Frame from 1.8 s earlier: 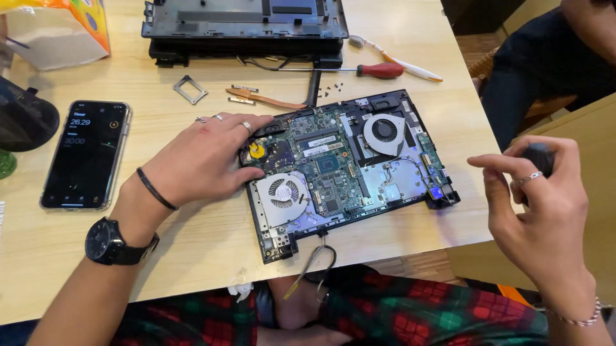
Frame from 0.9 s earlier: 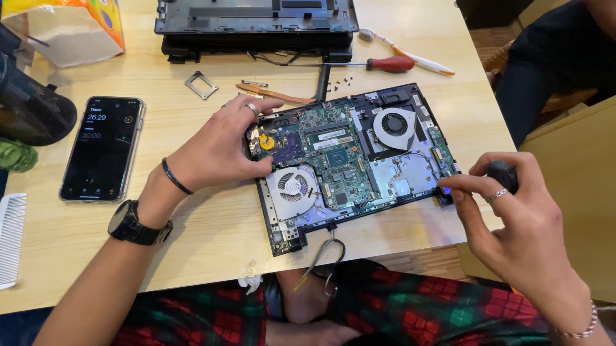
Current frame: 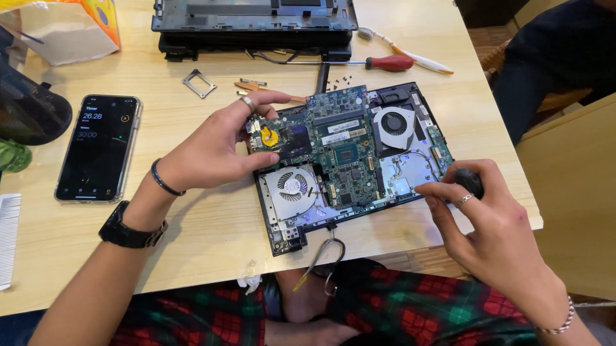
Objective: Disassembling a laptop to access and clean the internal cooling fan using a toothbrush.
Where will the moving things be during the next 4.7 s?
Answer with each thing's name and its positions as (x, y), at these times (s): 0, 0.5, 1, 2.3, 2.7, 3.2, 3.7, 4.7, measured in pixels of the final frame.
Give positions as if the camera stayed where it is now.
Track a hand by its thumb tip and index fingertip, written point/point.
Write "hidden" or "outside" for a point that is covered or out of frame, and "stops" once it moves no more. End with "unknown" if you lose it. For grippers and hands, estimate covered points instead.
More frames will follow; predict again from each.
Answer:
green laptop motherboard: (335, 144) (334, 133) (294, 20) (209, 28) (159, 24) (192, 12) (189, 9) (197, 12)
black-handled screwdriver: (467, 185) (481, 180) hidden (430, 185) (482, 166) (483, 170) (484, 167) (440, 115)
left hand: (276, 159)/(290, 99) (266, 122)/(272, 97) (204, 70)/(202, 48) (196, 78)/(197, 29) (153, 51)/(150, 34) (176, 54)/(161, 35) (156, 34)/(172, 57) (303, 222)/(318, 147)
right hand: (434, 199)/(421, 186) (445, 192)/(434, 181) (484, 175)/(471, 140) (401, 203)/(393, 192) (446, 187)/(441, 169) (446, 192)/(440, 173) (448, 190)/(442, 171) (397, 158)/(412, 111)

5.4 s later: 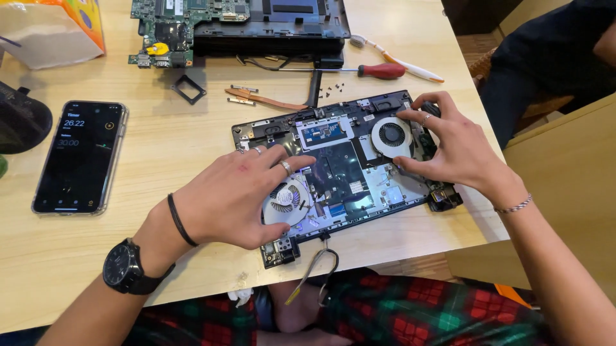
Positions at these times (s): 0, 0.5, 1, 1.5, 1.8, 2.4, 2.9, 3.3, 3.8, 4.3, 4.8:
black-handled screwdriver: (430, 115) (427, 103) (430, 99) (417, 110) (413, 114) (425, 144) (469, 161) (460, 155) stops
orange and white toothbrush: (396, 61) (396, 61) (396, 61) (396, 61) (396, 61) (396, 61) (396, 61) (396, 61) (396, 61) (402, 65) (462, 115)
silver cooling fan with slotted cover: (287, 199) (287, 199) (287, 199) (287, 199) (287, 199) (287, 199) (287, 199) (287, 199) (287, 199) (288, 200) (270, 154)
left hand: (287, 227)/(311, 158) (295, 230)/(310, 158) (296, 227)/(309, 158) (298, 227)/(308, 157) (298, 227)/(308, 158) (296, 233)/(308, 156) (296, 229)/(308, 156) (295, 229)/(308, 157) (296, 232)/(310, 157) (300, 229)/(311, 156) (247, 143)/(313, 136)
right hand: (395, 163)/(399, 117) (397, 159)/(398, 110) (399, 154)/(400, 103) (395, 159)/(389, 110) (394, 157)/(385, 110) (401, 148)/(405, 90) (449, 126)/(455, 93) (435, 127)/(443, 99) (438, 97)/(439, 80) (419, 76)/(427, 75) (466, 149)/(482, 140)

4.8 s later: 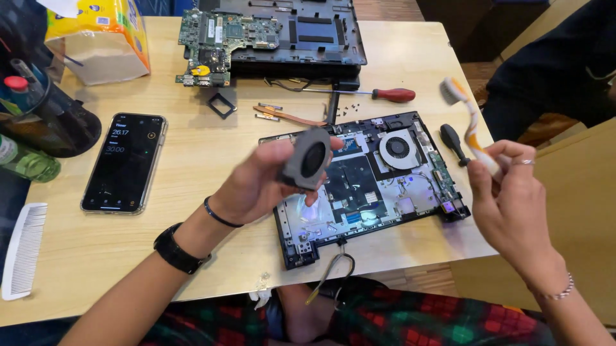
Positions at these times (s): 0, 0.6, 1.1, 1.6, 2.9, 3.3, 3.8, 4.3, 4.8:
orange and white toothbrush: (474, 133) (378, 220) (389, 198) (384, 219) (406, 199) (393, 222) (396, 205) (401, 207) (371, 243)
silver cooling fan with slotted cover: (310, 160) (324, 192) (327, 197) (327, 199) (324, 199) (326, 201) (324, 198) (323, 196) (331, 210)
left hand: (290, 150)/(341, 147) (318, 152)/(361, 192) (322, 159)/(362, 196) (323, 161)/(362, 201) (322, 163)/(347, 184) (324, 165)/(351, 192) (321, 161)/(349, 187) (323, 170)/(353, 183) (341, 182)/(357, 193)
right hand: (476, 164)/(491, 157) (406, 228)/(390, 206) (413, 211)/(409, 196) (408, 226)/(401, 210) (429, 203)/(427, 190) (415, 228)/(409, 211) (422, 208)/(418, 193) (431, 212)/(420, 199) (397, 242)/(387, 224)

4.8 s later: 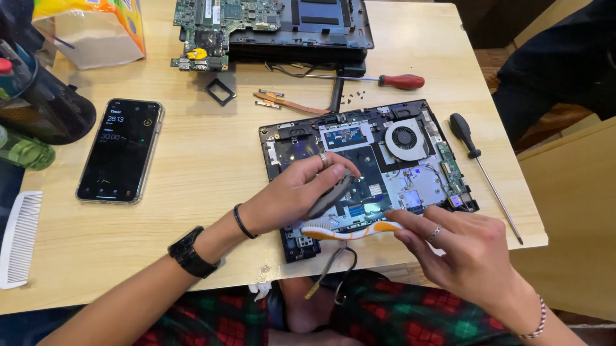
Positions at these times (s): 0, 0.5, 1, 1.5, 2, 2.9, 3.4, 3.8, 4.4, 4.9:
orange and white toothbrush: (371, 230) (390, 202) (380, 222) (438, 177) (410, 180) (410, 178) (398, 186) (393, 187) (400, 191) (403, 176)
left hand: (341, 167)/(358, 178) (335, 156)/(348, 170) (337, 159)/(350, 173) (337, 162)/(353, 162) (346, 172)/(348, 186) (352, 181)/(350, 183) (349, 174)/(351, 172) (344, 174)/(346, 175) (339, 171)/(343, 178) (340, 167)/(345, 178)
right hand: (398, 230)/(389, 211) (417, 210)/(407, 193) (406, 223)/(396, 208) (457, 188)/(443, 181) (432, 192)/(425, 205) (433, 190)/(417, 193) (420, 198)/(409, 205) (416, 199)/(411, 204) (424, 205)/(414, 194) (428, 189)/(421, 179)

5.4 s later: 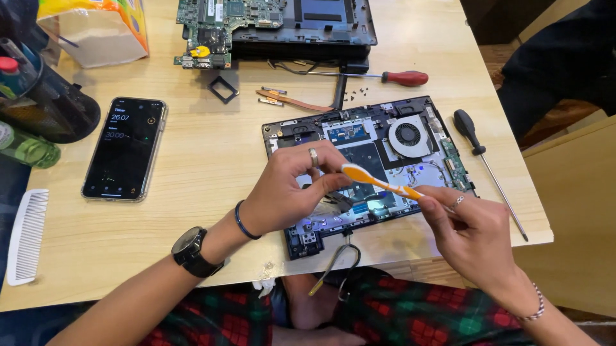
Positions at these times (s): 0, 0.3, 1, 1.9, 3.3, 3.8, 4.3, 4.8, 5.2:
orange and white toothbrush: (397, 189) (401, 185) (401, 182) (395, 181) (403, 173) (397, 182) (399, 186) stops
left hand: (350, 177)/(350, 178) (349, 176)/(354, 173) (348, 172)/(346, 166) (343, 169)/(347, 162) (342, 167)/(350, 161) (344, 171)/(351, 162) (344, 168)/(352, 160) (346, 170)/(354, 164) (348, 173)/(356, 167)
right hand: (424, 203)/(413, 191) (427, 199)/(418, 189) (424, 197)/(416, 188) (419, 196)/(413, 185) (427, 187)/(412, 186) (423, 191)/(409, 188) stops

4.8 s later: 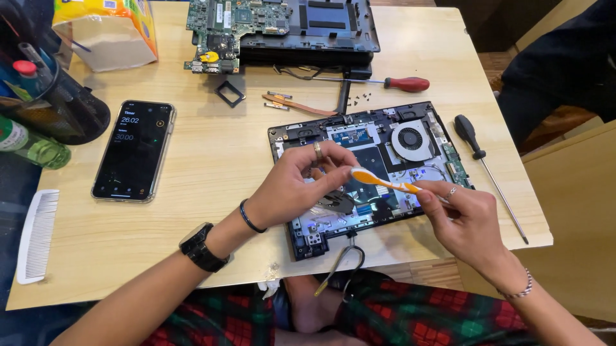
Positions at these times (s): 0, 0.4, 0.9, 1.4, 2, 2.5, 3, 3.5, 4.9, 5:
orange and white toothbrush: (400, 186) (404, 188) (400, 189) (394, 190) (416, 167) (415, 175) (412, 181) (406, 180) (404, 187) (401, 190)
silver cooling fan with slotted cover: (332, 202) (334, 202) (328, 199) (329, 200) (334, 195) (338, 206) (346, 171) (333, 162) (331, 174) (332, 181)
left hand: (350, 171)/(358, 164) (353, 173)/(360, 168) (357, 179)/(362, 173) (356, 179)/(362, 174) (351, 169)/(355, 172) (347, 233)/(355, 182) (340, 176)/(347, 160) (348, 170)/(344, 160) (350, 181)/(355, 170) (353, 190)/(357, 178)
right hand: (422, 190)/(411, 188) (422, 188)/(410, 187) (418, 192)/(407, 188) (412, 190)/(401, 186) (436, 177)/(426, 179) (434, 179)/(412, 186) (436, 187)/(413, 191) (431, 186)/(417, 186) (423, 189)/(404, 189) (421, 190)/(403, 191)

